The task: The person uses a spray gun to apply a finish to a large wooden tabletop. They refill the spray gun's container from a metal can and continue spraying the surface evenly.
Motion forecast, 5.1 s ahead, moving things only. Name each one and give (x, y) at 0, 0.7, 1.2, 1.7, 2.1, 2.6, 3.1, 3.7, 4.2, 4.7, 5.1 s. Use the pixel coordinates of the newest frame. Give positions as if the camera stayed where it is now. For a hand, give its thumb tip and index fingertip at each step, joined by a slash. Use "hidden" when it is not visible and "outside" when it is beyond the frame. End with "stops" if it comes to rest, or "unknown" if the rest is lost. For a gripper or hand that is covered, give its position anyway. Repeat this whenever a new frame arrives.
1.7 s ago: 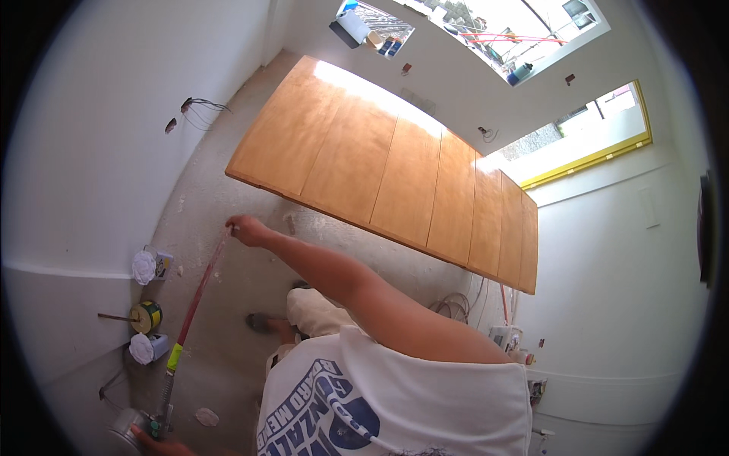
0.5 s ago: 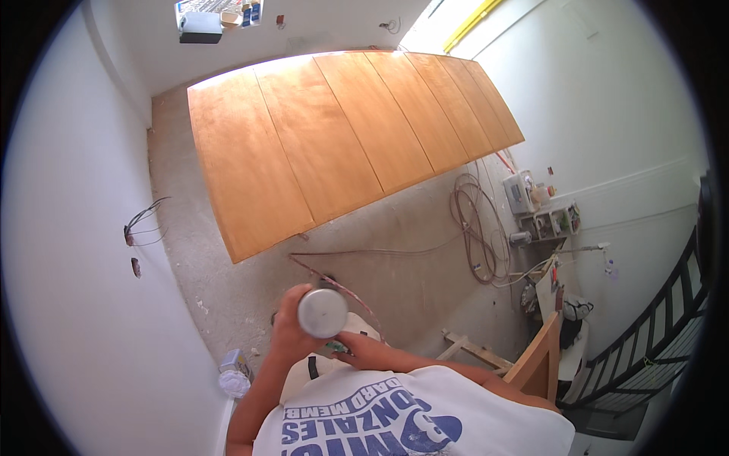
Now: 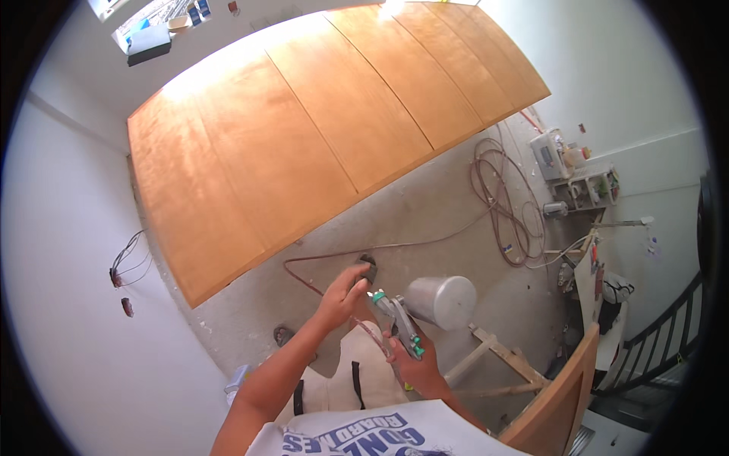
silver spray gun with metal cup: (412, 316) (487, 242) (492, 246) (491, 250) (476, 326) (463, 409) (500, 373) (533, 334) (625, 258) (637, 247) (646, 239)
long red air hose: (342, 306) (393, 268) (393, 279) (388, 288) (373, 315) (270, 306) (342, 312) (495, 358) (569, 309) (592, 222) (596, 201)
neon yellow-green tape strip: (408, 386) (461, 278) (463, 275) (460, 293) (441, 392) hidden hidden hidden (574, 328) (603, 276) (616, 261)
left hand: (368, 293)/(370, 276) (389, 272)/(390, 254) (389, 281)/(395, 273) (386, 296)/(390, 288) (353, 338)/(373, 323) unknown
right hand: (389, 343)/(398, 315) (467, 251)/(466, 247) (475, 251)/(475, 249) (471, 259)/(470, 254) (443, 351)/(455, 336) (422, 429)/(431, 409) (430, 447)/(439, 424) (512, 365)/(527, 339) (616, 270)/(620, 256) (631, 241)/(630, 239) (639, 228)/(634, 231)

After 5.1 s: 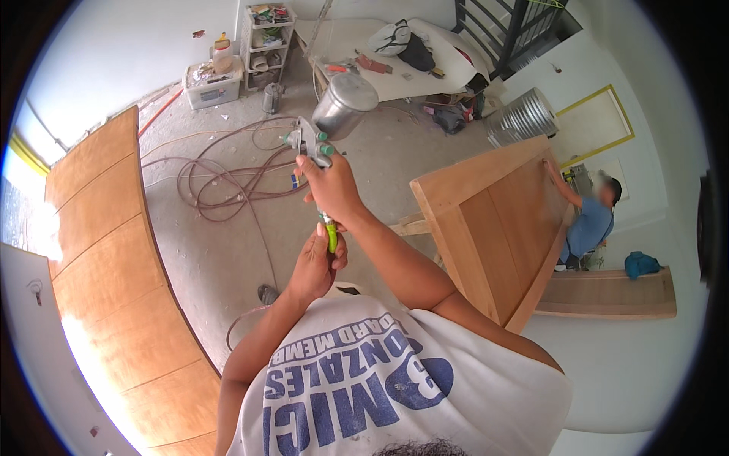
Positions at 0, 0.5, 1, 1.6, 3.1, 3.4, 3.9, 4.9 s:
silver spray gun with metal cup: (323, 128) (308, 117) (291, 120) (287, 115) (314, 118) (296, 126) (275, 138) (261, 101)
long red air hose: (245, 315) (316, 264) (305, 274) (299, 266) (225, 296) (306, 268) (289, 280) (245, 274)
neon yellow-green tape strip: (331, 237) (319, 230) (310, 232) (303, 221) (303, 220) (313, 229) (289, 241) (267, 200)
left hand: (320, 226)/(341, 233) (309, 228)/(325, 218) (300, 227)/(303, 225) (286, 225)/(291, 227) (293, 215)/(297, 219) (318, 238)/(325, 228) (259, 169)/(269, 153) (259, 135)/(236, 106)
right hand: (298, 159)/(301, 155) (283, 146)/(284, 147) (269, 149)/(271, 149) (265, 142)/(268, 141) (284, 142)/(291, 132) (273, 153)/(275, 155) (259, 181)/(258, 155) (268, 238)/(265, 227)

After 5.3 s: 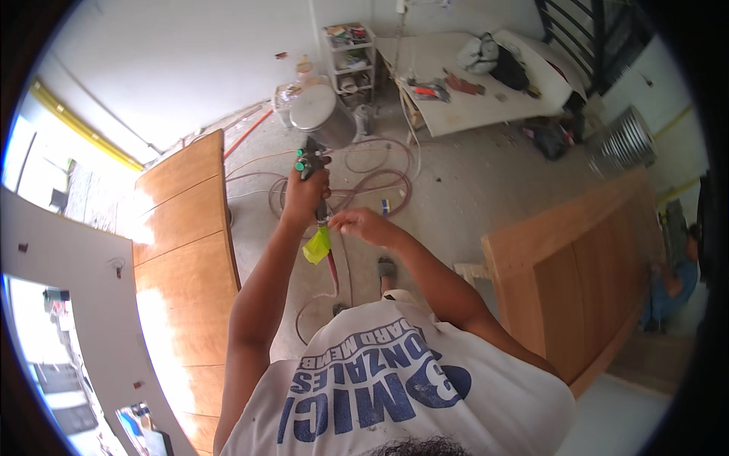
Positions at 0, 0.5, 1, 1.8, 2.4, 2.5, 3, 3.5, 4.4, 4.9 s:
silver spray gun with metal cup: (316, 139) (332, 118) (273, 109) (286, 130) (266, 122) (272, 123) (278, 119) (290, 126) (262, 143) (276, 133)
long red air hose: (335, 277) (352, 243) (332, 209) (349, 226) (326, 216) (330, 213) (346, 212) (335, 237) (330, 247) (336, 218)
neon yellow-green tape strip: (318, 245) (333, 236) (310, 201) (309, 222) (306, 207) (308, 206) (316, 217) (317, 208) (313, 213) (313, 223)
left hand: (325, 173)/(327, 160) (346, 148)/(350, 136) (293, 130)/(292, 119) (305, 151)/(301, 141) (276, 149)/(251, 126) (281, 148)/(255, 125) (298, 139)/(292, 131) (306, 149)/(296, 139) (276, 167)/(248, 147) (295, 152)/(286, 142)
right hand: (340, 232)/(332, 220) (325, 227)/(311, 239) (313, 193)/(312, 193) (307, 208)/(306, 218) (321, 243)/(320, 239) (320, 247)/(316, 241) (330, 199)/(329, 199) (313, 220)/(310, 208) (333, 229)/(331, 228) (348, 224)/(338, 228)

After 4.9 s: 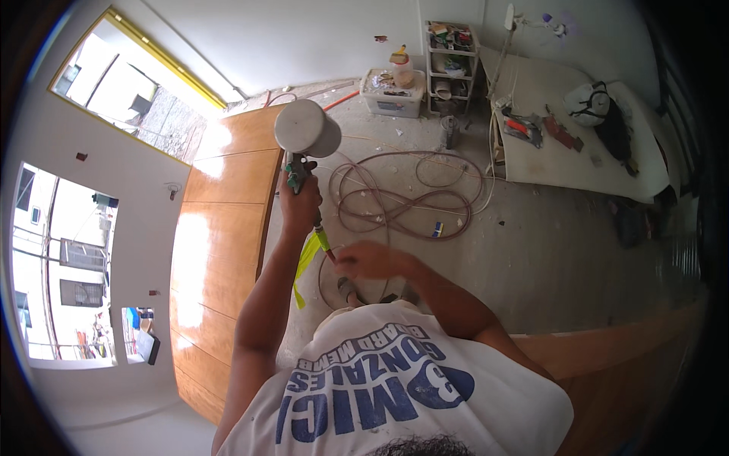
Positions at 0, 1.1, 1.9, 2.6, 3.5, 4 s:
silver spray gun with metal cup: (301, 153) (317, 185) (306, 149) (334, 161) (298, 141) (316, 156)
long red air hose: (333, 260) (336, 292) (342, 253) (355, 278) (348, 250) (348, 274)
neon yellow-green tape strip: (308, 256) (330, 272) (309, 247) (332, 260) (319, 244) (340, 245)
left hand: (314, 179)/(310, 163) (328, 205)/(329, 196) (316, 171)/(313, 157) (352, 187)/(353, 172) (316, 168)/(310, 158) (333, 184)/(335, 169)
right hand: (345, 268)/(337, 265) (316, 251)/(312, 249) (299, 281)/(295, 270) (332, 277)/(320, 273) (302, 273)/(303, 269) (349, 254)/(345, 246)

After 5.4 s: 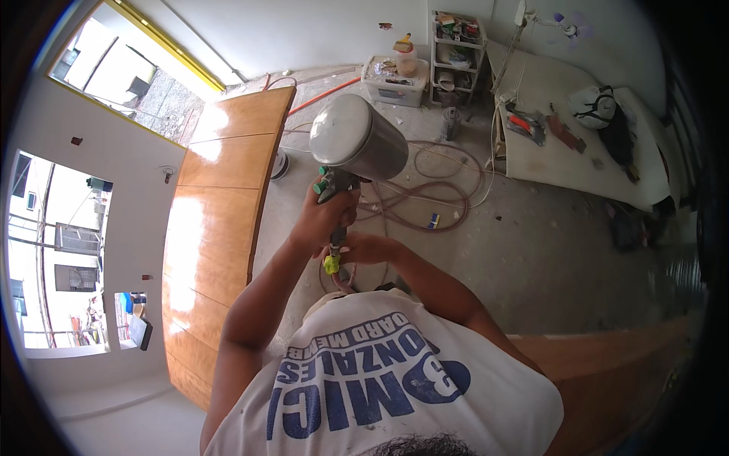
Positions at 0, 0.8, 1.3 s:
silver spray gun with metal cup: (343, 169) (301, 128) (299, 124)
long red air hose: (339, 285) (337, 247) (340, 239)
neon yellow-green tape strip: (331, 263) (390, 277) hidden
left hand: (354, 194)/(352, 189) (318, 157)/(318, 145) (320, 154)/(317, 142)
right hand: (332, 266)/(317, 256) (356, 263)/(355, 257) (333, 231)/(330, 230)

